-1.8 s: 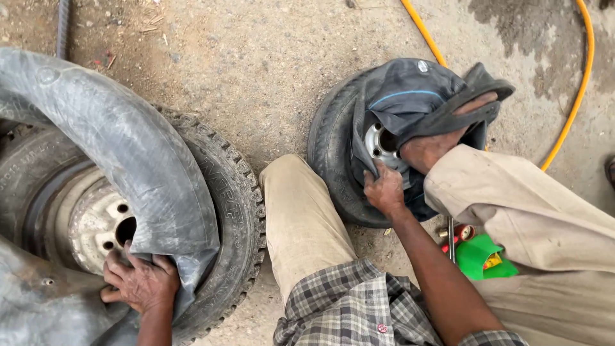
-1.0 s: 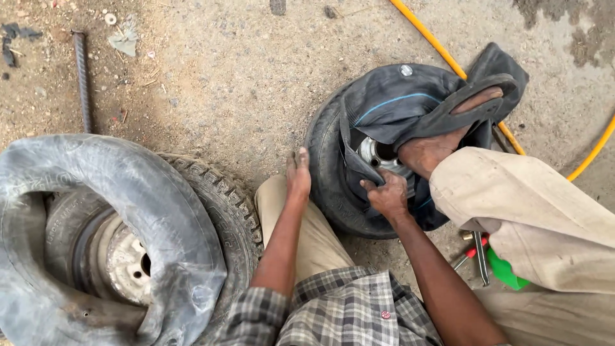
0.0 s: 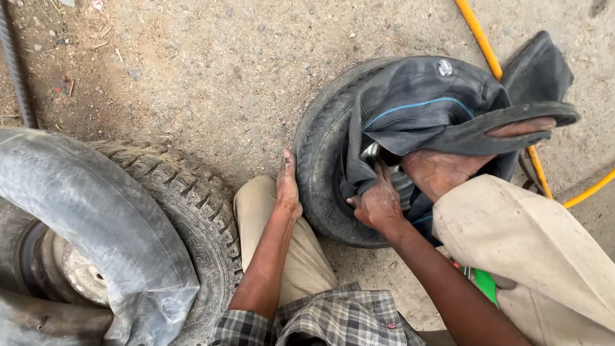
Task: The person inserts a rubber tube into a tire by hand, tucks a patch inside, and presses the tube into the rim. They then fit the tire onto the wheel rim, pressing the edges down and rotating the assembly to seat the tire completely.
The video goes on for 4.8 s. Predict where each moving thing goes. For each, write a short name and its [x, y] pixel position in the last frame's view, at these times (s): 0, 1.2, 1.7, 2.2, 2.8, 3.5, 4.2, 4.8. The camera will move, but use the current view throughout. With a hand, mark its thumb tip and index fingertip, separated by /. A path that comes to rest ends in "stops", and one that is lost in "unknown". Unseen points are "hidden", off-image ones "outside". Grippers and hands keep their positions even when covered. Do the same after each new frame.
small black tire on silver rim: [384, 156] [392, 155] [390, 147] [391, 159] [398, 162] [400, 162] [399, 162] [392, 161]
black inner tube with blue stripe: [415, 111] [410, 111] [410, 110] [418, 116] [422, 124] [429, 119] [426, 121] [415, 118]
left hand: [284, 150]/[300, 155] [335, 222]/[331, 220] [328, 223]/[339, 221] [322, 226]/[337, 227] [321, 225]/[341, 213] [322, 228]/[338, 228] [320, 226]/[340, 221] [318, 227]/[338, 221]
right hand: [350, 200]/[374, 161] [359, 227]/[383, 181] [371, 210]/[373, 176] [371, 210]/[374, 184] [376, 223]/[375, 190] [374, 214]/[383, 194] [377, 211]/[374, 202] [364, 219]/[364, 206]

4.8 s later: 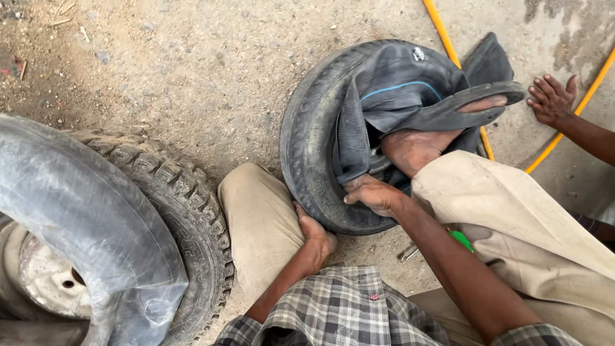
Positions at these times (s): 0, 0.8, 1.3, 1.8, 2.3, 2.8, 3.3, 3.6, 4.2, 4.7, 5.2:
small black tire on silver rim: [373, 139] [400, 143] [400, 143] [400, 143] [400, 143] [385, 148] [387, 144] [387, 146] [392, 135] [386, 135] [380, 138]
black inner tube with blue stripe: [396, 96] [418, 98] [409, 95] [419, 104] [429, 103] [417, 107] [407, 108] [417, 106] [416, 102] [418, 101] [410, 101]
left hand: [300, 206]/[318, 202] [387, 145]/[352, 119] [359, 145]/[351, 129] [360, 155]/[366, 142] [366, 150]/[368, 119] [292, 143]/[292, 144] [301, 153]/[289, 148] [299, 150]/[292, 150] [304, 152]/[289, 146] [296, 151]/[294, 150] [284, 151]/[285, 158]
right hand: [346, 197]/[345, 185] [362, 160]/[358, 151] [356, 162]/[350, 158] [356, 173]/[349, 155] [351, 160]/[353, 150] [339, 171]/[344, 155] [345, 164]/[355, 152] [350, 178]/[348, 162] [350, 170]/[354, 164] [346, 173]/[346, 170] [350, 191]/[351, 181]

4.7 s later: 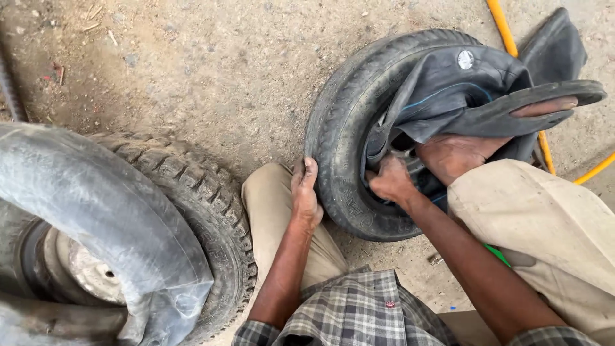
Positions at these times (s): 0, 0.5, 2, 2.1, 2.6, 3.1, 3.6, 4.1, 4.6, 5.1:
black inner tube with blue stripe: [447, 94] [438, 95] [437, 98] [440, 104] [439, 101] [434, 106] [430, 106] [471, 118] [458, 112] [453, 109]
left hand: [310, 159]/[310, 153] [298, 158]/[301, 160] [306, 164]/[304, 159] [305, 164]/[305, 159] [305, 160]/[307, 155] [307, 163]/[311, 159] [356, 128]/[337, 100] [429, 131]/[453, 110] [343, 114]/[308, 91] [327, 137]/[315, 124]
right hand: [365, 175]/[366, 170] [369, 193]/[371, 181] [363, 174]/[355, 174] [365, 170]/[360, 183] [362, 165]/[362, 162] [365, 165]/[355, 154] [373, 167]/[370, 145] [380, 147]/[395, 136] [377, 140]/[394, 137] [371, 142]/[364, 135]

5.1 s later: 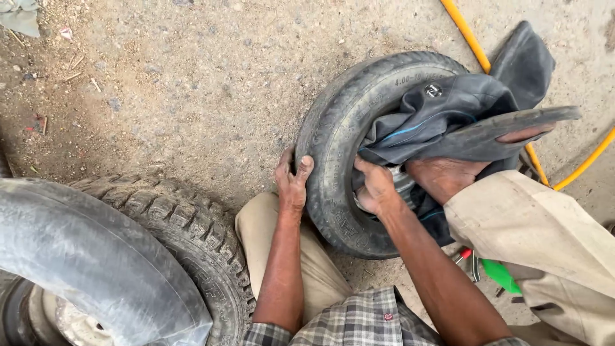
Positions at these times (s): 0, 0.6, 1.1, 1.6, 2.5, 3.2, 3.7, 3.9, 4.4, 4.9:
small black tire on silver rim: [396, 156] [398, 150] [393, 152] [393, 151] [364, 139] [358, 148] [364, 158] [357, 152] [362, 156] [360, 138]
black inner tube with blue stripe: [434, 117] [433, 112] [425, 113] [430, 114] [426, 180] [402, 124] [396, 127] [395, 126] [386, 119] [391, 101]
left hand: [309, 159]/[297, 143] [308, 153]/[301, 141] [304, 152]/[299, 141] [304, 152]/[298, 140] [308, 151]/[261, 137] [300, 155]/[253, 151] [318, 168]/[287, 173] [368, 163]/[360, 151] [382, 135]/[377, 132] [422, 181]/[392, 155]
right hand: [356, 157]/[348, 150] [356, 167]/[347, 158] [354, 157]/[344, 162] [351, 159]/[341, 162] [581, 105]/[600, 85] [434, 159]/[464, 141] [429, 161]/[460, 132] [429, 161]/[458, 132] [426, 160]/[443, 127] [433, 138]/[442, 100]

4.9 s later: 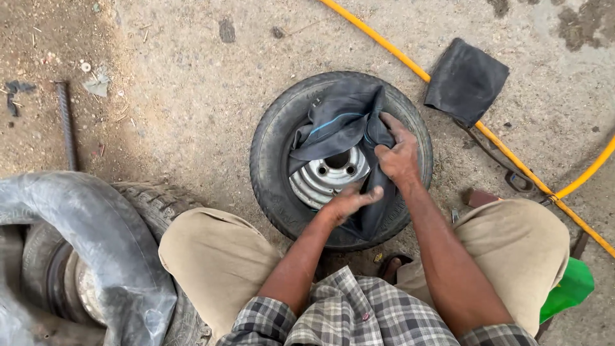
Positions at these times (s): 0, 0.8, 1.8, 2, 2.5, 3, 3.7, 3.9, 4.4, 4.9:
black inner tube with blue stripe: [354, 127] [358, 125] [351, 139] [351, 140] [348, 146] [350, 147] [355, 142] [351, 144] [359, 153] [355, 148]
left hand: [381, 192]/[372, 177] [391, 224]/[363, 178] [364, 201]/[357, 197] [368, 193]/[355, 198] [350, 199]/[349, 207] [350, 204]/[347, 205] [384, 204]/[361, 186] [368, 197]/[346, 182] [366, 199]/[348, 186] [365, 208]/[355, 188]
right hand: [377, 149]/[382, 115] [370, 159]/[371, 166] [380, 179]/[388, 159] [378, 180]/[382, 159] [380, 182]/[387, 161] [368, 175]/[387, 148] [394, 180]/[399, 166] [382, 187]/[391, 181] [404, 214]/[411, 194] [385, 206]/[400, 193]

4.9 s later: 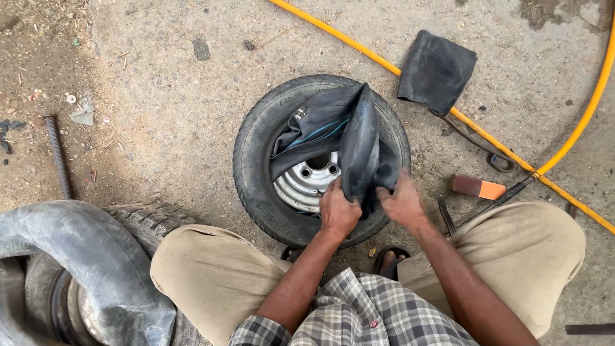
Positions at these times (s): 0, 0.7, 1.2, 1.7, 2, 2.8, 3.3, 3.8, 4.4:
small black tire on silver rim: [322, 162] [322, 162] [326, 164] [329, 165] [333, 161] [333, 157] [337, 151] [336, 157] [334, 153]
black inner tube with blue stripe: [346, 136] [349, 132] [350, 135] [349, 136] [353, 131] [351, 129] [355, 123] [356, 128] [352, 123]
left hand: [357, 197]/[346, 177] [355, 196]/[345, 171] [353, 202]/[347, 173] [364, 209]/[343, 172] [361, 199]/[351, 186] [352, 214]/[334, 177] [350, 195]/[349, 193] [349, 210]/[343, 182] [352, 205]/[345, 187]
right hand: [377, 193]/[393, 178] [389, 176]/[385, 169] [425, 173]/[399, 172] [428, 176]/[399, 174] [431, 176]/[405, 174] [432, 175]/[398, 174] [439, 174]/[411, 169] [439, 177]/[409, 170] [439, 171]/[413, 171]

